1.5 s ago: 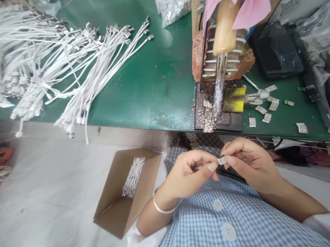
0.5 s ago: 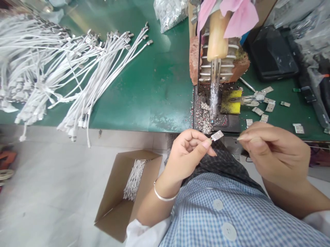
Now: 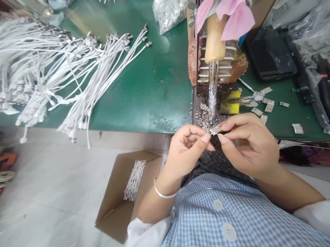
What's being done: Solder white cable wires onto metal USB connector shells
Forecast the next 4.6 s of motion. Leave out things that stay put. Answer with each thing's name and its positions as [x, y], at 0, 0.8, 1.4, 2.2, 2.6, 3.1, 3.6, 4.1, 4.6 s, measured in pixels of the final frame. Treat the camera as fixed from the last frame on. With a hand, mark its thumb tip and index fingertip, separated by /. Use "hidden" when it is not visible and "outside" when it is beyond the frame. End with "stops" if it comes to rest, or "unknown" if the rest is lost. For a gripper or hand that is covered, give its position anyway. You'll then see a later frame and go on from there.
white cable with metal USB connector: [209, 134] [210, 131] [210, 131] [211, 143] [211, 143] [210, 142] [209, 135] [208, 130] [208, 131]
left hand: [212, 136]/[206, 138] [212, 132]/[206, 136] [211, 132]/[206, 136] [213, 146]/[209, 149] [213, 147]/[210, 151] [211, 146]/[212, 148] [210, 139]/[211, 141] [206, 136]/[209, 137] [208, 135]/[209, 137]
right hand: [222, 137]/[225, 142] [219, 133]/[223, 139] [219, 132]/[223, 140] [222, 145]/[225, 150] [222, 144]/[224, 150] [221, 142]/[224, 148] [219, 136]/[222, 142] [217, 131]/[222, 138] [217, 132]/[221, 140]

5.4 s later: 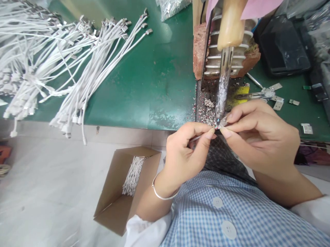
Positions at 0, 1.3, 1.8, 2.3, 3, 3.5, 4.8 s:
white cable with metal USB connector: [214, 128] [214, 132] [216, 152] [216, 161] [220, 159] [217, 156] [215, 154]
thin solder wire: [221, 128] [223, 133] [225, 156] [226, 166] [233, 160] [231, 163] [242, 158]
left hand: [213, 133]/[214, 136] [215, 137]/[215, 140] [219, 155]/[214, 154] [220, 163]/[215, 164] [223, 162]/[220, 165] [219, 159]/[215, 162] [215, 157]/[213, 160]
right hand: [223, 131]/[227, 139] [224, 136]/[229, 142] [228, 157]/[233, 166] [229, 166]/[235, 178] [234, 159]/[239, 171] [229, 163]/[226, 157] [247, 164]/[242, 158]

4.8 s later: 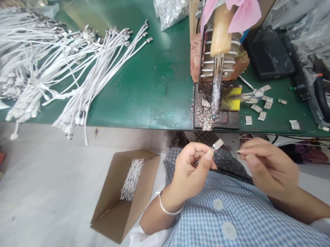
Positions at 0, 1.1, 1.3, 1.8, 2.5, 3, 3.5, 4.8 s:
white cable with metal USB connector: [212, 149] [216, 156] [215, 159] [212, 158] [209, 156] [197, 155] [196, 156] [198, 164]
red-handled scissors: hidden hidden [239, 164] [231, 166] [224, 167] [208, 171] [208, 171] [222, 170]
left hand: [212, 151]/[211, 156] [215, 159]/[214, 164] [214, 161]/[213, 166] [212, 160]/[211, 165] [208, 158]/[209, 163] [195, 157]/[199, 161] [194, 157]/[199, 160] [196, 167]/[202, 169]

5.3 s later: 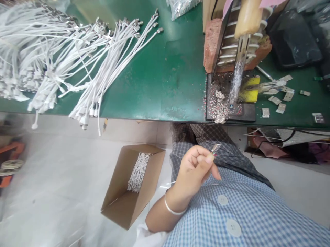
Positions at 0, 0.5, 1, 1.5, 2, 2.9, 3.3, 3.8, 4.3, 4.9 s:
white cable with metal USB connector: [212, 154] [219, 150] [223, 146] [224, 145] [223, 138] [226, 117] [227, 114] [228, 114] [224, 119] [224, 120]
thin solder wire: hidden [245, 149] [235, 145] [233, 142] [233, 139] [235, 120] [236, 117] [235, 117] [232, 122] [235, 123]
left hand: [211, 155]/[212, 159] [219, 150]/[215, 156] [224, 147]/[219, 152] [227, 149]/[221, 154] [225, 140]/[220, 147] [229, 116]/[224, 124] [228, 115]/[225, 121] [227, 115]/[226, 121] [225, 119]/[222, 126] [225, 119]/[223, 126]

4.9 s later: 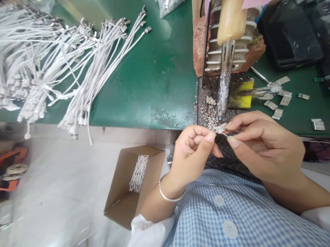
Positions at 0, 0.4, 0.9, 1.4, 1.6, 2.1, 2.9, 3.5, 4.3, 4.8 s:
white cable with metal USB connector: [214, 132] [215, 128] stops
thin solder wire: [226, 136] [225, 131] [224, 128] stops
left hand: [214, 132]/[214, 139] [216, 128]/[213, 134] [216, 126]/[213, 132] [218, 126]/[212, 132] [219, 126]/[213, 132] [217, 126]/[213, 133] stops
right hand: [229, 140]/[235, 146] [228, 135]/[232, 142] [227, 132]/[233, 139] [227, 131]/[233, 138] [226, 131]/[232, 138] [225, 131]/[230, 137] [224, 129]/[230, 137] [224, 129]/[229, 137] stops

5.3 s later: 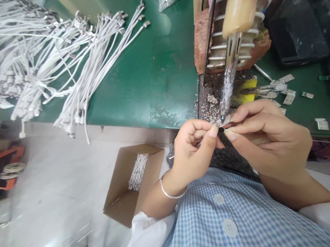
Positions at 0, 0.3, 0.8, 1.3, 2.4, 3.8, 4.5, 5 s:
white cable with metal USB connector: [218, 126] [218, 125] [216, 133] [213, 156] [206, 173] [121, 175] hidden hidden
thin solder wire: [224, 129] [226, 128] [225, 137] [225, 163] [219, 179] hidden hidden hidden
white cable: [103, 73] [103, 73] [103, 73] [103, 73] [103, 73] [103, 73] [50, 71] [118, 170]
left hand: [219, 127]/[213, 132] [220, 126]/[214, 132] [218, 136]/[212, 140] [213, 160]/[212, 162] [204, 173]/[206, 182] [113, 170]/[108, 168] [86, 127]/[82, 127] [147, 195]/[149, 190]
right hand: [226, 130]/[230, 139] [228, 130]/[233, 137] [229, 138]/[231, 146] [230, 163]/[231, 172] [224, 178]/[224, 186] [215, 170]/[218, 175] [202, 187]/[207, 191] [179, 181]/[183, 179]

